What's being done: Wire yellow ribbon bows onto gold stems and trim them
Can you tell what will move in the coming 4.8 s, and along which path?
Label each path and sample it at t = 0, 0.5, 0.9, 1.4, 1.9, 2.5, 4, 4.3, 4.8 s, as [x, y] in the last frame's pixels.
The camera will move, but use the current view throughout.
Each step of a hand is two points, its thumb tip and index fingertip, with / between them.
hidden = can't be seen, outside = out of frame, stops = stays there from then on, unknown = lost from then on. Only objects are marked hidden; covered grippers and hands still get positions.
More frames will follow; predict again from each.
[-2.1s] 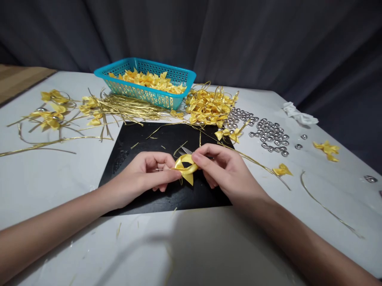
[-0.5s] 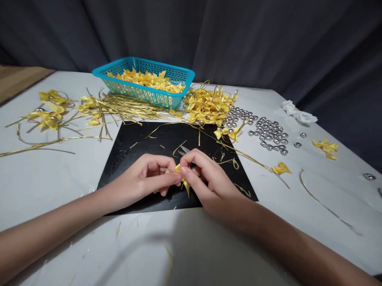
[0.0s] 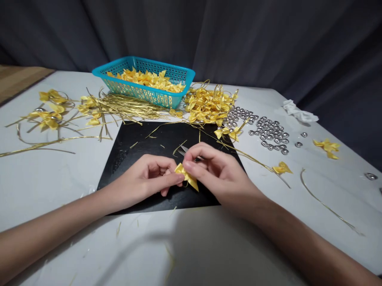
yellow ribbon bow with gold wire tie: [186, 175] [185, 170] [177, 158] [177, 162] [177, 164] [181, 170] [167, 162] [172, 166] [173, 168]
left hand: [189, 175]/[179, 189] [184, 172]/[176, 186] [180, 159]/[175, 166] [182, 161]/[177, 164] [183, 162]/[180, 162] [178, 171]/[184, 169] [172, 153]/[156, 169] [179, 160]/[165, 169] [178, 161]/[168, 169]
right hand: [184, 163]/[186, 168] [191, 156]/[194, 160] [197, 163]/[189, 168] [197, 166]/[189, 169] [198, 165]/[191, 172] [195, 172]/[187, 179] [195, 170]/[189, 173] [192, 169]/[194, 174] [186, 165]/[188, 151]

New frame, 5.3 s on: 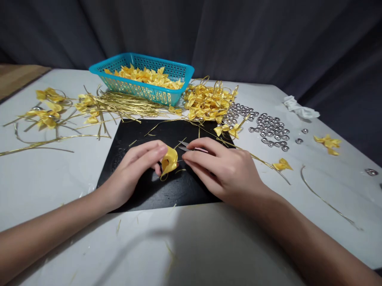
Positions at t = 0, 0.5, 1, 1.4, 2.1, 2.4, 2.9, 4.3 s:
left hand: [170, 146]/[172, 161] [177, 159]/[176, 166] [180, 161]/[181, 169] [176, 155]/[177, 164] [178, 155]/[178, 165] [179, 157]/[177, 166] [180, 156]/[178, 165] [180, 157]/[174, 170]
right hand: [193, 160]/[185, 160] [189, 165]/[180, 171] [186, 169]/[178, 174] [185, 169]/[180, 174] [187, 167]/[182, 172] [188, 168]/[181, 174] [188, 168]/[183, 175] [199, 154]/[198, 153]

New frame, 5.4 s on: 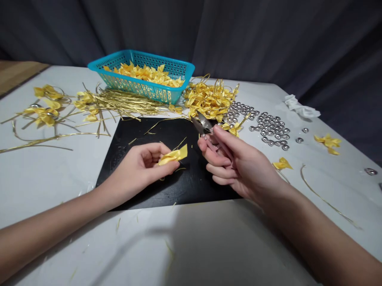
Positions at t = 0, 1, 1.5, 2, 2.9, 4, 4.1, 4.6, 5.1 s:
yellow ribbon bow with gold wire tie: [174, 156] [191, 151] [178, 157] [180, 161] [174, 168] [177, 163] [176, 162] [171, 153] [174, 154]
pink-handled thread snips: [210, 135] [211, 140] [204, 145] [201, 148] [195, 158] [197, 148] [200, 152] [196, 155] [189, 157]
left hand: [182, 164]/[172, 167] [169, 154]/[160, 147] [181, 156]/[175, 167] [182, 159]/[177, 169] [182, 161]/[179, 169] [180, 158]/[179, 161] [179, 158]/[178, 160] [176, 149]/[170, 148] [178, 151]/[171, 153]
right hand: [206, 122]/[204, 148] [196, 147]/[207, 154] [181, 156]/[190, 163] [180, 162]/[189, 167] [184, 163]/[183, 167] [190, 151]/[205, 168] [195, 158]/[211, 173] [190, 150]/[203, 169] [183, 146]/[191, 167]

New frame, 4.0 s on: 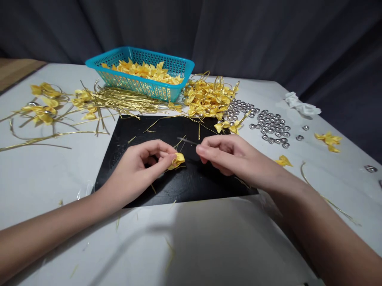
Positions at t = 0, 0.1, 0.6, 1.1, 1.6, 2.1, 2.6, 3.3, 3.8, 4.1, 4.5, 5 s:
yellow ribbon bow with gold wire tie: [177, 160] [176, 160] [171, 151] [173, 152] [173, 155] [173, 156] [172, 156] [171, 150] [170, 148] [169, 145] [171, 153] [172, 149]
pink-handled thread snips: [198, 145] [201, 149] [196, 153] [189, 155] [188, 153] [188, 153] [187, 155] [197, 153] [201, 152] [199, 154] [193, 155] [193, 156]
left hand: [180, 156]/[179, 159] [179, 156]/[178, 157] [175, 146]/[170, 146] [178, 149]/[171, 150] [179, 149]/[173, 154] [177, 149]/[172, 153] [179, 150]/[173, 155] [173, 144]/[169, 147] [170, 145]/[166, 147] [169, 141]/[164, 144] [172, 144]/[171, 147] [171, 140]/[168, 147]
right hand: [190, 148]/[206, 165] [195, 155]/[211, 170] [190, 148]/[203, 167] [182, 144]/[191, 165] [184, 141]/[191, 166] [182, 144]/[192, 167] [180, 146]/[191, 168] [190, 142]/[207, 165] [196, 144]/[215, 164] [194, 145]/[212, 165] [188, 146]/[203, 168] [187, 145]/[206, 168]

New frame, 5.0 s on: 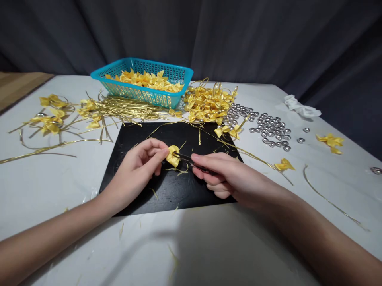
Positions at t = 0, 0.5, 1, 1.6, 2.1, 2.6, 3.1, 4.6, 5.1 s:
yellow ribbon bow with gold wire tie: [173, 156] [174, 154] [178, 154] [180, 153] [167, 157] [176, 154] [174, 176] [182, 166] [181, 166]
pink-handled thread snips: [194, 163] [192, 161] [191, 161] [190, 161] [195, 164] [200, 155] [190, 151] stops
left hand: [172, 147]/[169, 154] [176, 153]/[171, 150] [180, 158]/[171, 150] [179, 154]/[174, 154] [167, 147]/[169, 145] [179, 162]/[178, 156] [181, 166]/[180, 171] [185, 166]/[184, 169] [184, 165]/[182, 169]
right hand: [188, 152]/[206, 174] [185, 152]/[198, 173] [183, 152]/[196, 173] [182, 149]/[195, 171] [188, 155]/[204, 174] [196, 158]/[203, 157] [176, 177]/[174, 175] [189, 158]/[188, 165] [203, 143]/[205, 146]

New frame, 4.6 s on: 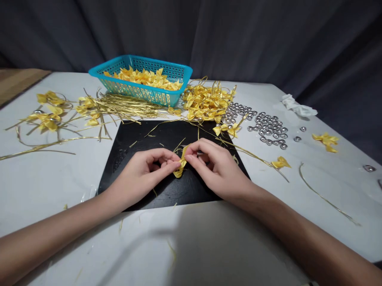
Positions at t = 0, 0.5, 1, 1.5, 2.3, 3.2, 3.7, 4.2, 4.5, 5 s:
yellow ribbon bow with gold wire tie: [181, 163] [180, 163] [177, 166] [178, 171] [182, 167] [182, 164] [182, 160] [186, 161] stops
left hand: [183, 163]/[182, 167] [182, 162]/[180, 166] [181, 163]/[182, 167] [182, 166]/[179, 172] [179, 166]/[178, 171] [181, 167]/[177, 173] [183, 166]/[178, 173] [184, 166]/[181, 170] stops
right hand: [187, 155]/[187, 162] [201, 141]/[203, 144] [175, 169]/[188, 169] [184, 163]/[184, 166] [186, 161]/[185, 167] [179, 165]/[180, 168] [186, 161]/[183, 167] stops

